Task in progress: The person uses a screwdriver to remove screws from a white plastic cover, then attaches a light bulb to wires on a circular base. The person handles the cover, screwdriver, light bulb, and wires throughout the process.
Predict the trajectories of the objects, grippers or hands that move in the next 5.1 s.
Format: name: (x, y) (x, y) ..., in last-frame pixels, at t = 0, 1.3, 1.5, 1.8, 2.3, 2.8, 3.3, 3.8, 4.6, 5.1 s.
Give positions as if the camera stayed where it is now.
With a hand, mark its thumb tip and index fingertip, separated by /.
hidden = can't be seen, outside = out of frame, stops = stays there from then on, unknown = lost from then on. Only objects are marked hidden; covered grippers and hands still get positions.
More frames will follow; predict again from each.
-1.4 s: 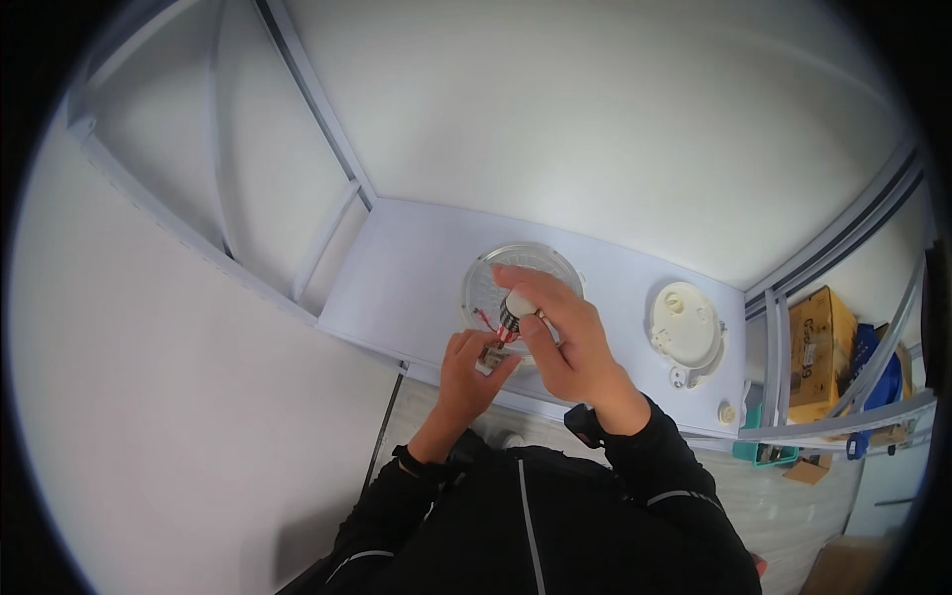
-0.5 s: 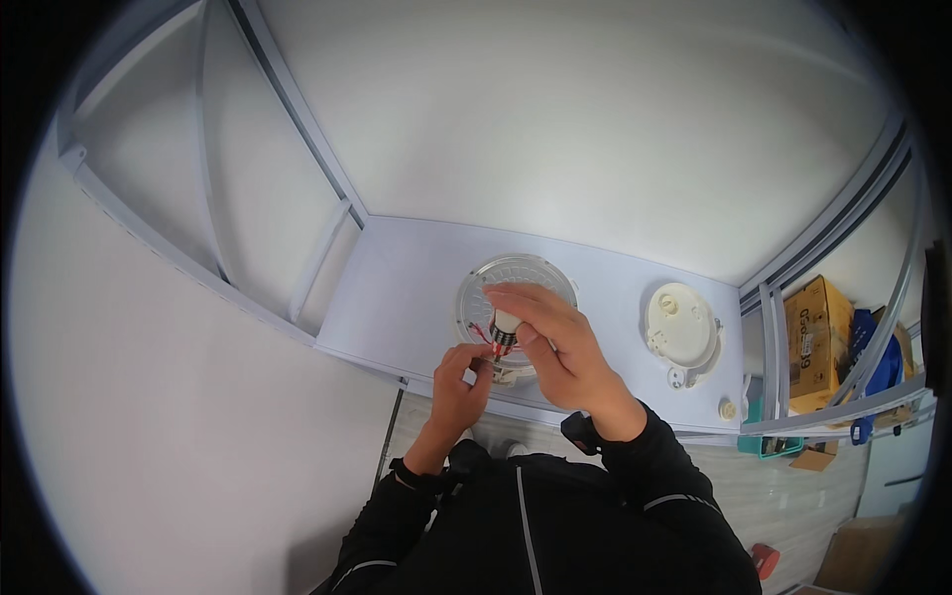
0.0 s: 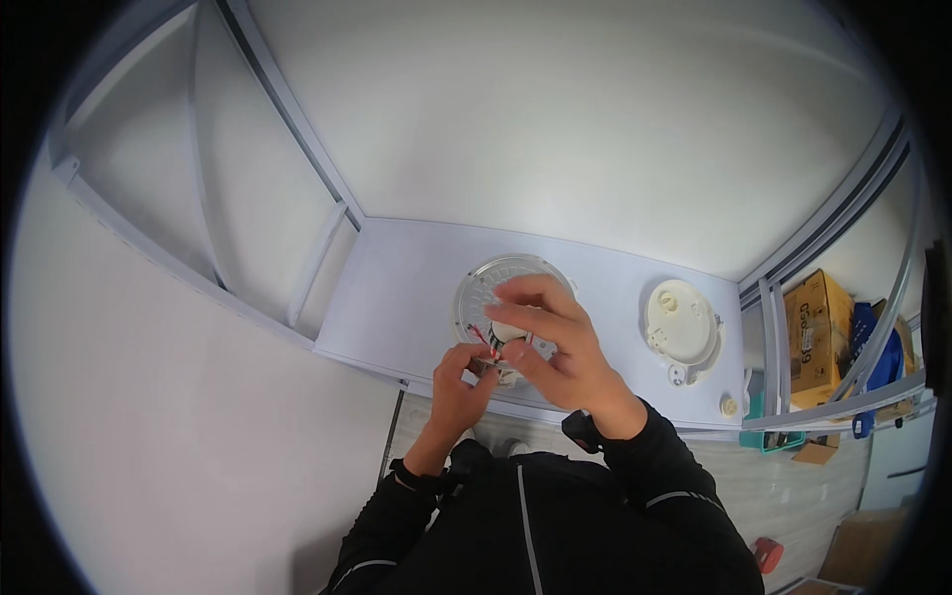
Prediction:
screwdriver with white cap and red-black handle: (503, 338) (512, 334) (504, 329) (494, 337) (492, 332) (489, 335) (485, 332) (491, 323) (506, 319) (511, 321)
right hand: (512, 334)/(490, 307) (515, 335)/(500, 305) (500, 346)/(487, 308) (501, 345)/(475, 312) (498, 342)/(474, 303) (498, 342)/(471, 301) (495, 336)/(468, 303) (503, 326)/(477, 293) (517, 326)/(503, 283) (521, 335)/(505, 296)

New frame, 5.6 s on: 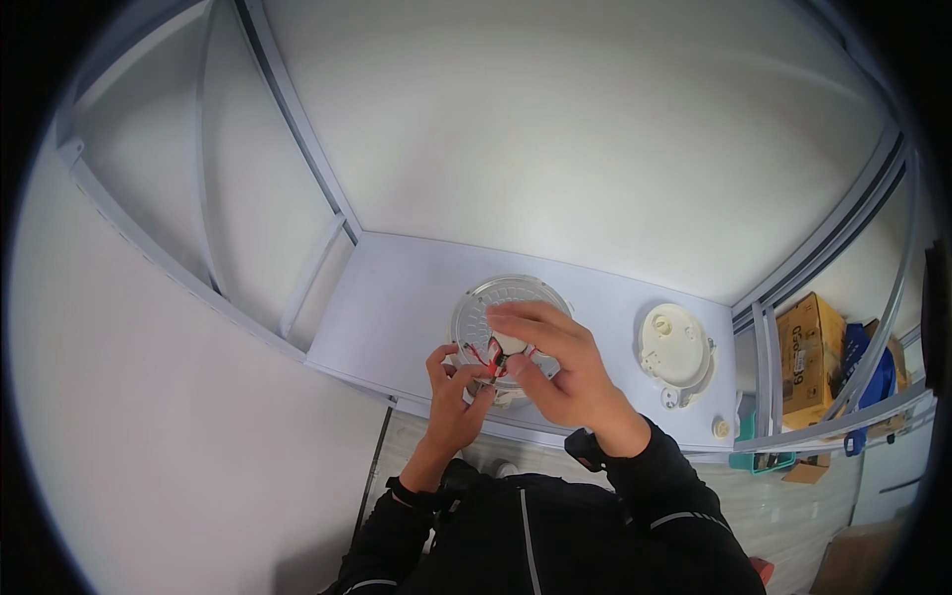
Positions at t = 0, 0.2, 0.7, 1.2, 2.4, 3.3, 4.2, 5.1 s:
screwdriver with white cap and red-black handle: (504, 351) (502, 354) (498, 353) (496, 356) (485, 360) (483, 351) (491, 344) (489, 352)
left hand: (487, 389)/(487, 374) (487, 390)/(487, 373) (488, 388)/(487, 372) (492, 388)/(486, 373) (490, 379)/(487, 368) (496, 376)/(494, 361) (480, 379)/(485, 364) (469, 376)/(476, 370)
right hand: (506, 362)/(491, 324) (508, 365)/(489, 328) (506, 359)/(482, 323) (507, 360)/(482, 326) (486, 365)/(464, 328) (484, 363)/(455, 320) (492, 354)/(464, 312) (479, 354)/(461, 310)

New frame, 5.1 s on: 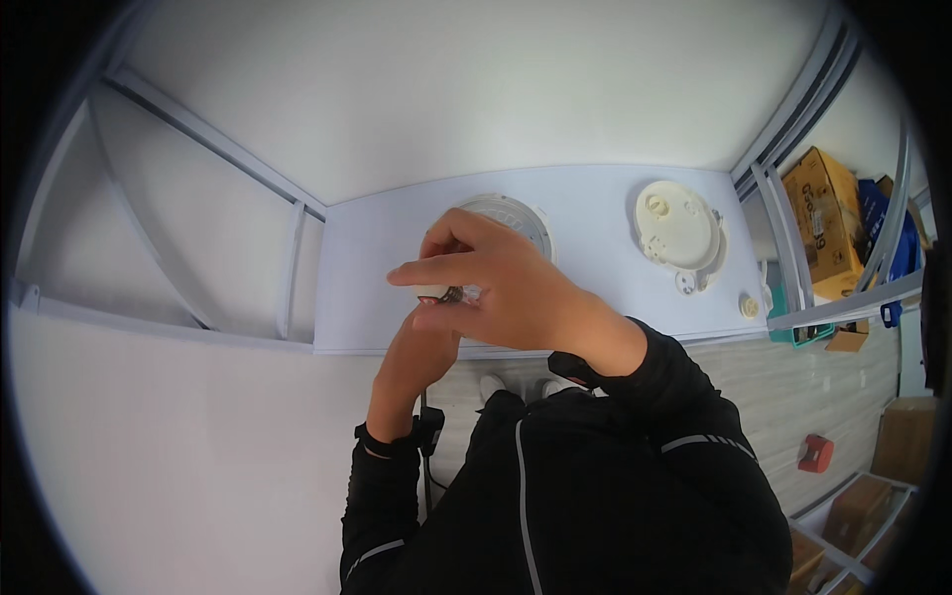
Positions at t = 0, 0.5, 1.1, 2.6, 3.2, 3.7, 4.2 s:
right hand: (433, 300)/(394, 262) (439, 304)/(390, 274) (426, 305)/(387, 288) (442, 299)/(392, 259) (438, 304)/(398, 268) (433, 303)/(393, 273) (442, 300)/(391, 274)

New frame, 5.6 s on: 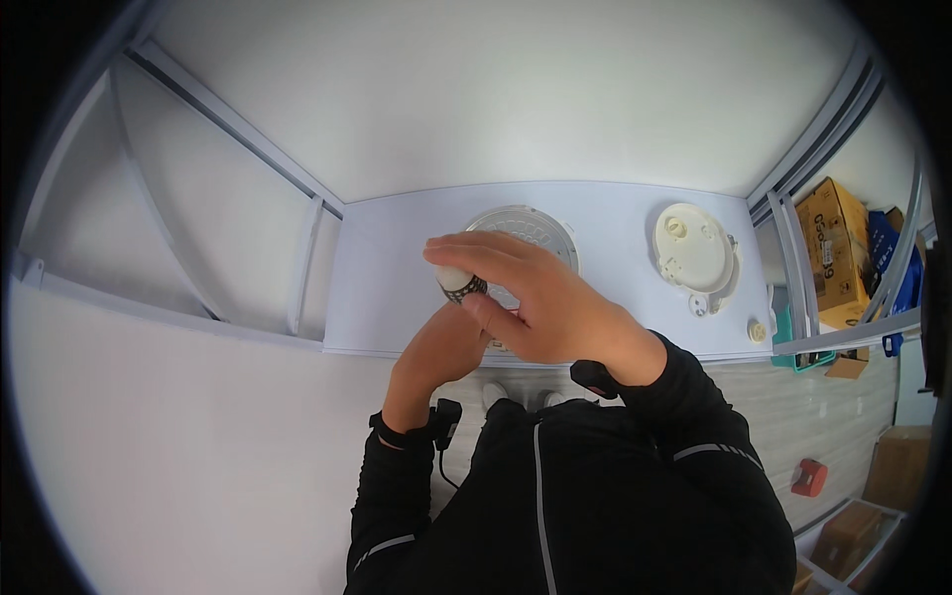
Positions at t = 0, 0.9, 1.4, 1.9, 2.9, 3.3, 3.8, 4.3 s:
screwdriver with white cap and red-black handle: (464, 287) (473, 299) (470, 286) (485, 279) (597, 253) (591, 259) (583, 262) (586, 255)
left hand: (496, 319)/(501, 310) (490, 321)/(501, 304) (497, 323)/(494, 318) (507, 331)/(497, 316) (507, 315)/(505, 309) (458, 297)/(439, 281) (464, 289)/(441, 273) (464, 291)/(439, 270)
right hand: (466, 309)/(428, 259) (472, 321)/(436, 282) (473, 299)/(436, 262) (489, 284)/(456, 244) (583, 248)/(567, 223) (566, 266)/(571, 236) (559, 271)/(571, 234) (561, 264)/(570, 227)

